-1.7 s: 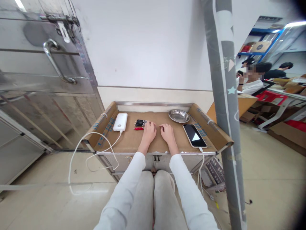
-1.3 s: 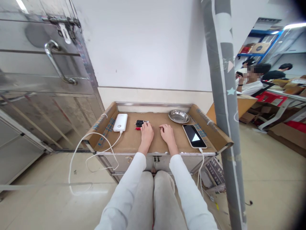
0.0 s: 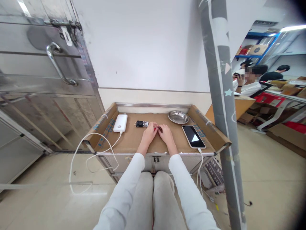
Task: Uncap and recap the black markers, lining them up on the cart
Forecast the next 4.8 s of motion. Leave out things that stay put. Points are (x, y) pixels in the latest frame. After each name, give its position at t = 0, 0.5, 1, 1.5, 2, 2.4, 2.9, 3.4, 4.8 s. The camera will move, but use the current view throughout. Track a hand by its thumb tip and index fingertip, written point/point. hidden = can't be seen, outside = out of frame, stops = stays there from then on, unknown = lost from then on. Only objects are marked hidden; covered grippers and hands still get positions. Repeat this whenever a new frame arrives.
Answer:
left hand: (157, 128)/(157, 125) (156, 125)/(155, 123) (151, 123)/(151, 122) (150, 126)/(152, 126) (154, 129)/(155, 127) (155, 129)/(155, 128) (156, 129)/(156, 128) (155, 129)/(156, 128) (151, 129)/(151, 127)

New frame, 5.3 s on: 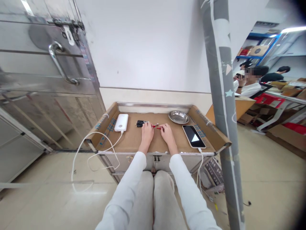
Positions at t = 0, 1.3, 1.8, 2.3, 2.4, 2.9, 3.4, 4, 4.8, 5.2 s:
black marker: (140, 127) (140, 127) (140, 127) (142, 126) (142, 127) (154, 131) (156, 131) (157, 127) stops
left hand: (151, 127)/(152, 127) (154, 129)/(156, 130) (154, 129)/(155, 125) (146, 128)/(145, 124) (146, 128)/(145, 125) (152, 126)/(152, 126) (150, 126)/(149, 126) (156, 125)/(155, 123) (153, 123)/(153, 123) (153, 125)/(154, 126)

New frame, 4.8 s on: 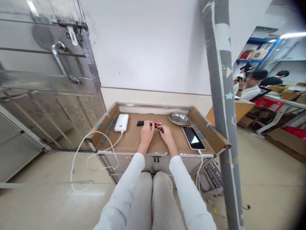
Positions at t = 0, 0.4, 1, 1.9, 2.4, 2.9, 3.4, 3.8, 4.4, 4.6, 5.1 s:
left hand: (153, 124)/(153, 124) (153, 126)/(154, 126) (154, 127)/(154, 127) (155, 129)/(156, 129) (157, 128)/(156, 127) (154, 125)/(154, 124) (152, 124)/(152, 124) (154, 126)/(154, 126) (157, 130)/(157, 130) stops

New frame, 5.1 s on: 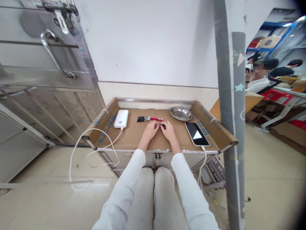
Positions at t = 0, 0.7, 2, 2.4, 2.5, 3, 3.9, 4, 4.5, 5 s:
left hand: (158, 125)/(158, 126) (158, 125)/(159, 126) (159, 126)/(159, 127) (159, 126)/(159, 126) (159, 126)/(159, 126) (159, 128)/(158, 126) (151, 125)/(151, 123) (152, 125)/(152, 123) (153, 125)/(154, 122) (155, 121)/(156, 118)

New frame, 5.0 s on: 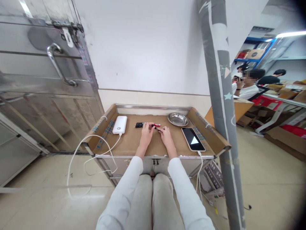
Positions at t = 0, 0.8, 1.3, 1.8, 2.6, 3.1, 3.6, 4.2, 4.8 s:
black marker: (140, 127) (140, 127) (140, 127) (140, 127) (140, 127) (140, 127) (141, 129) (156, 129) (157, 128)
left hand: (153, 127)/(153, 124) (151, 129)/(153, 129) (155, 132)/(157, 131) (154, 132)/(154, 131) (152, 131)/(153, 130) (148, 131)/(146, 125) (146, 129)/(146, 128) (157, 129)/(156, 127) (157, 127)/(155, 125)

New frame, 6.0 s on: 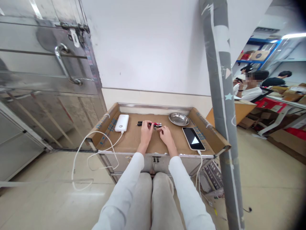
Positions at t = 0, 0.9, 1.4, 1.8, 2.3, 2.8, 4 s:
left hand: (152, 124)/(151, 124) (152, 124)/(152, 124) (154, 126)/(154, 126) (156, 128)/(156, 128) (156, 129)/(157, 130) (154, 128)/(155, 129) (151, 128)/(153, 128)
right hand: (162, 131)/(157, 131) (162, 132)/(157, 131) (162, 131)/(158, 131) (162, 131)/(158, 131) (161, 131)/(157, 131) (157, 132)/(156, 131) (168, 131)/(163, 128)

